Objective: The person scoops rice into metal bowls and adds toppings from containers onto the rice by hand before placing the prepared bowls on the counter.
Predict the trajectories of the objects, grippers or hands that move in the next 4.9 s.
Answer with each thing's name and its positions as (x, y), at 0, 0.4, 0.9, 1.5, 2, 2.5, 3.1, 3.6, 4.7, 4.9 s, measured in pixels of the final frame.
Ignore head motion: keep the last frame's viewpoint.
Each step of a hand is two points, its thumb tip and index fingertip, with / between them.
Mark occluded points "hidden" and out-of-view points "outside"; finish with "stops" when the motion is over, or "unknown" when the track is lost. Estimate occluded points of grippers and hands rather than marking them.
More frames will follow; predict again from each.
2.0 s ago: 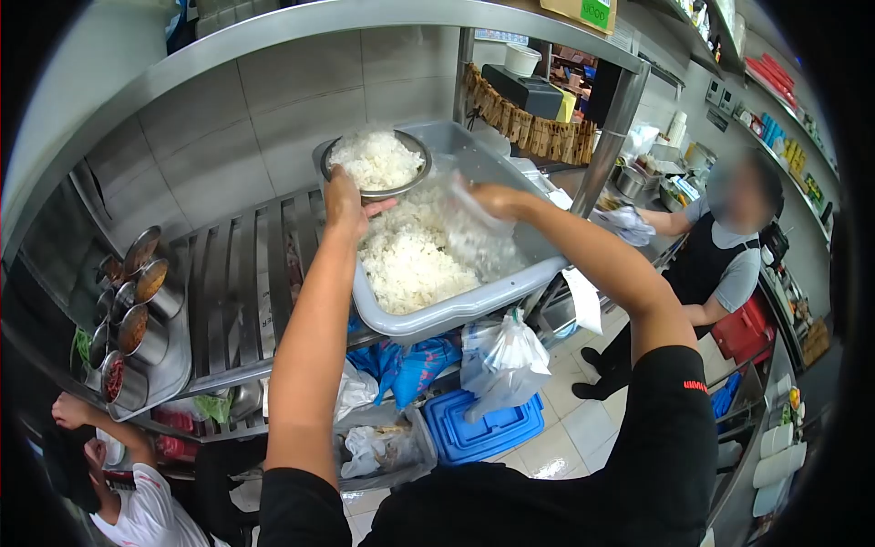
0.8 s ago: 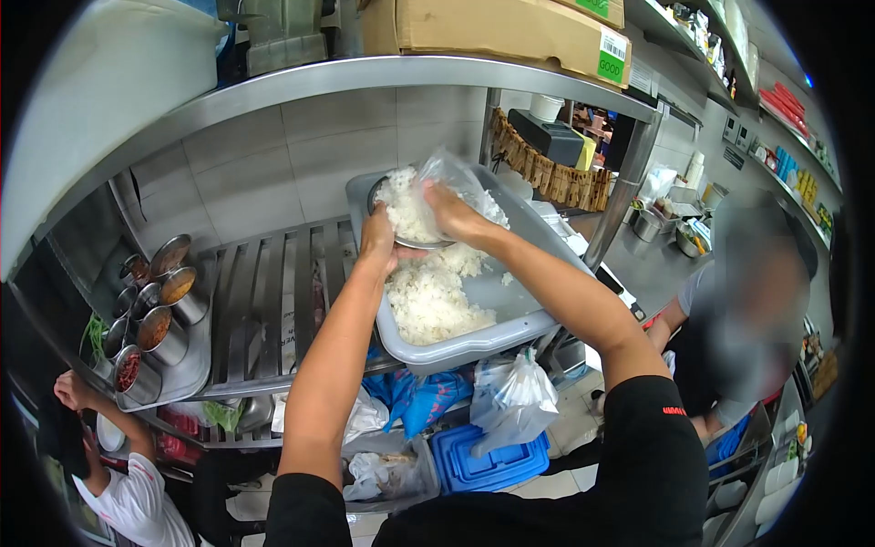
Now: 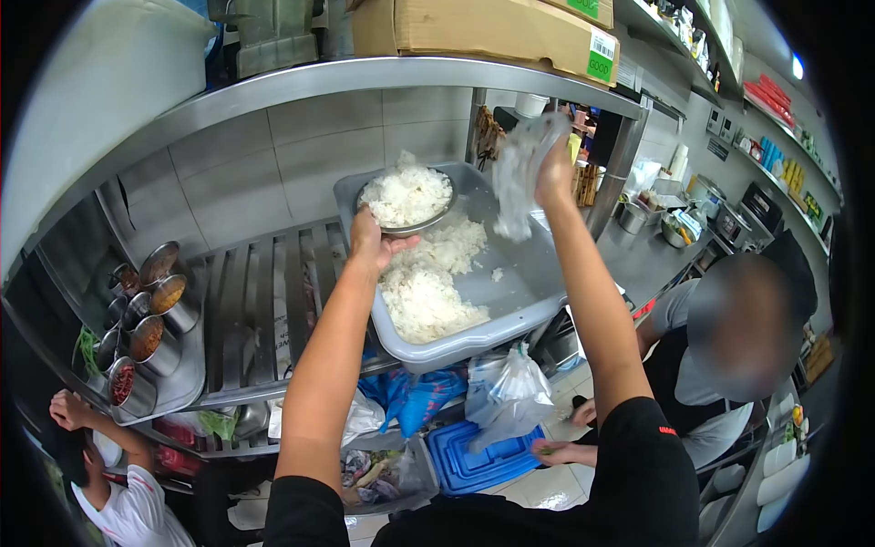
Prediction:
metal bowl of white rice: (406, 200) (397, 202) (367, 250) (260, 461) (261, 533) outside (257, 542) (256, 538) (218, 517) (234, 545)
clear plastic bag: (522, 171) (426, 218) (426, 218) (426, 218) (426, 218) (426, 218) (426, 218) (426, 218) (426, 218) hidden
handful of orange topping: hidden hidden hidden hidden hidden hidden hidden (174, 303) (167, 501) outside
left hand: (370, 202)/(395, 200) (357, 206)/(385, 204) (310, 244)/(346, 230) (221, 484)/(243, 461) outside/(251, 535) outside outside/(250, 546) outside/(249, 543) (210, 541)/(212, 524) outside
right hand: (551, 134)/(529, 131) (491, 175)/(495, 182) (358, 207)/(336, 215) (214, 424)/(192, 412) (170, 300)/(172, 289) (173, 300)/(174, 295) (170, 303)/(171, 300) (178, 302)/(173, 299) (171, 499)/(162, 498) outside

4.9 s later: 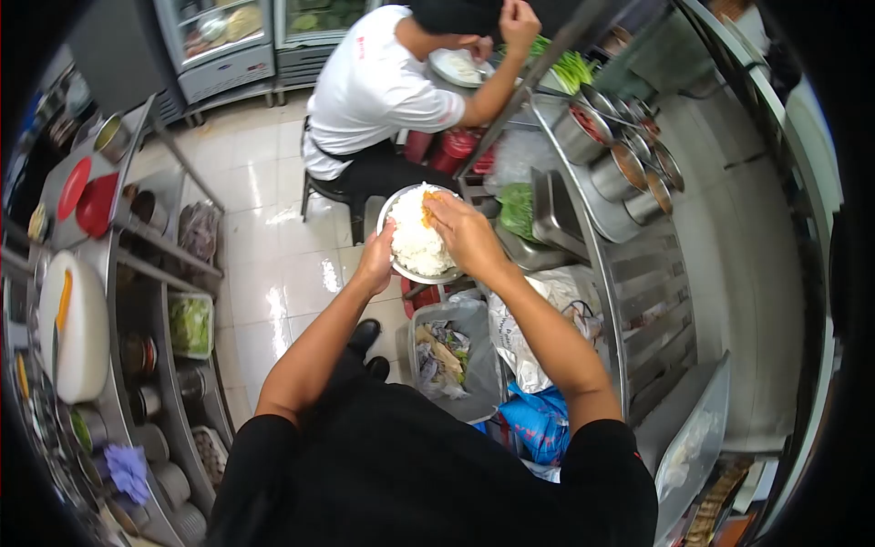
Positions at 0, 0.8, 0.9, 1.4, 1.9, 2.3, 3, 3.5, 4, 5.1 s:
metal bowl of white rice: (422, 235) (264, 297) (244, 306) (193, 347) (210, 408) (235, 396) (244, 386) stops
handful of orange topping: (431, 211) (267, 287) (245, 297) (192, 342) (208, 406) (236, 394) (245, 386) stops
metal bowl of pale yellow slices: hidden hidden hidden hidden hidden (137, 343) (140, 313) (141, 306) (125, 282) (162, 330)
left hand: (391, 220)/(408, 222) (232, 300)/(249, 293) (214, 309)/(229, 301) (173, 364)/(185, 353) (215, 434)/(215, 422) (247, 422)/(243, 411) (252, 412)/(249, 402) stops
right hand: (436, 222)/(430, 202) (241, 288)/(233, 277) (212, 301)/(207, 285) (150, 310)/(149, 305) (158, 333)/(161, 334) (152, 331)/(155, 333) (151, 306)/(153, 308) (146, 301)/(149, 305) (128, 294)/(133, 301) (151, 366)/(144, 357)

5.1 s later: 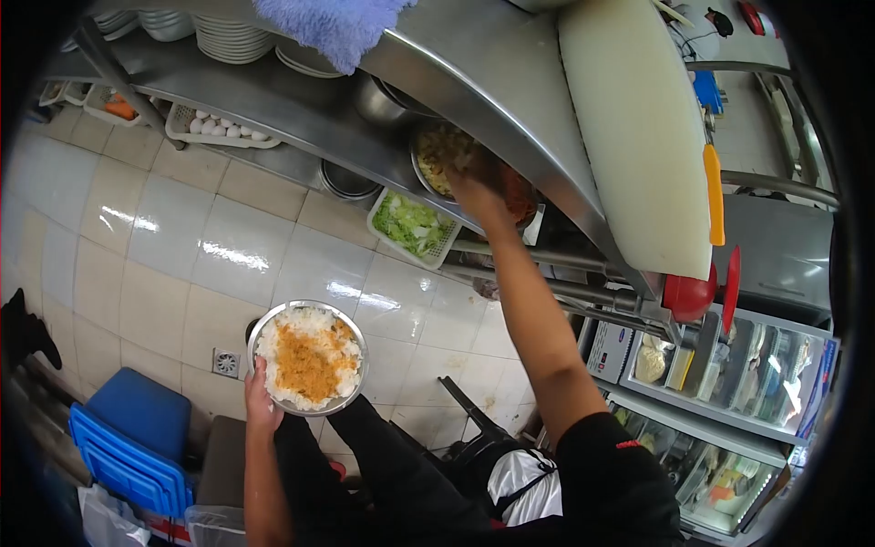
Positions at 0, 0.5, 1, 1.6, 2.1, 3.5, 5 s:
handful of pale yellow slices: hidden hidden hidden hidden (445, 193) (322, 379) (325, 346)
right hand: (450, 165)/(470, 157) (440, 163)/(446, 144) (423, 189)/(435, 153) (452, 178)/(460, 163) (456, 193)/(474, 171) (320, 398)/(309, 355) (448, 113)/(455, 108)

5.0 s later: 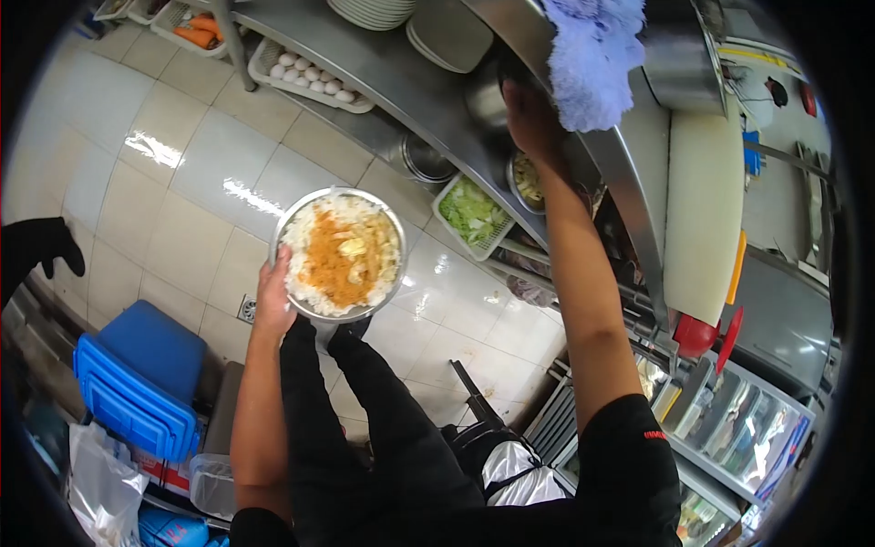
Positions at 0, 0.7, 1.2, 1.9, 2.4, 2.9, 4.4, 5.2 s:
metal bowl of white rice: (339, 254) (338, 258) (348, 262) (390, 387) (347, 358) (423, 390) (744, 258) (731, 234)
handful of orange topping: (332, 257) (328, 261) (339, 269) (375, 393) (335, 363) (415, 394) (750, 253) (738, 229)
handful of pale yellow slices: (364, 250) (362, 254) (376, 259) hidden hidden hidden (732, 259) hidden
handful of chopped green vegetables: hidden hidden (435, 225) (403, 312) (383, 367) (478, 406) (751, 264) (740, 239)
left hand: (283, 251)/(302, 242) (281, 252)/(302, 243) (279, 248)/(306, 236) (304, 356)/(339, 324) (276, 331)/(307, 313) (349, 342)/(377, 326) (747, 233)/(736, 236) (734, 208)/(719, 207)
right hand: (511, 86)/(516, 86) (573, 67)/(566, 66) (470, 191)/(452, 194) (440, 502)/(460, 412) (437, 517)/(413, 379) (646, 503)/(664, 462) (538, 417)/(536, 418) (555, 404)/(553, 406)

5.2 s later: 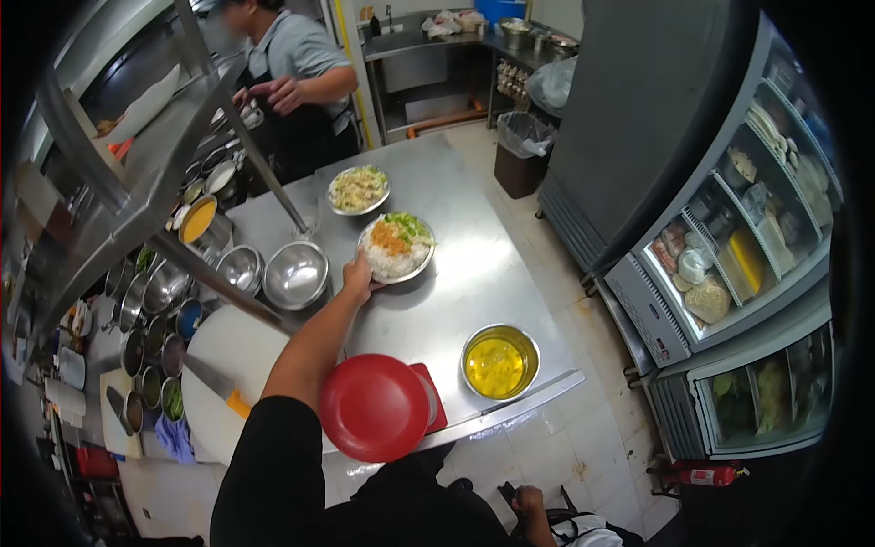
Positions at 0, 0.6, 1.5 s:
left hand: (361, 245)/(374, 253) (330, 218)/(339, 233) (226, 529)/(244, 535)
right hand: (512, 495)/(516, 496) (552, 475)/(550, 485) (520, 448)/(525, 438)

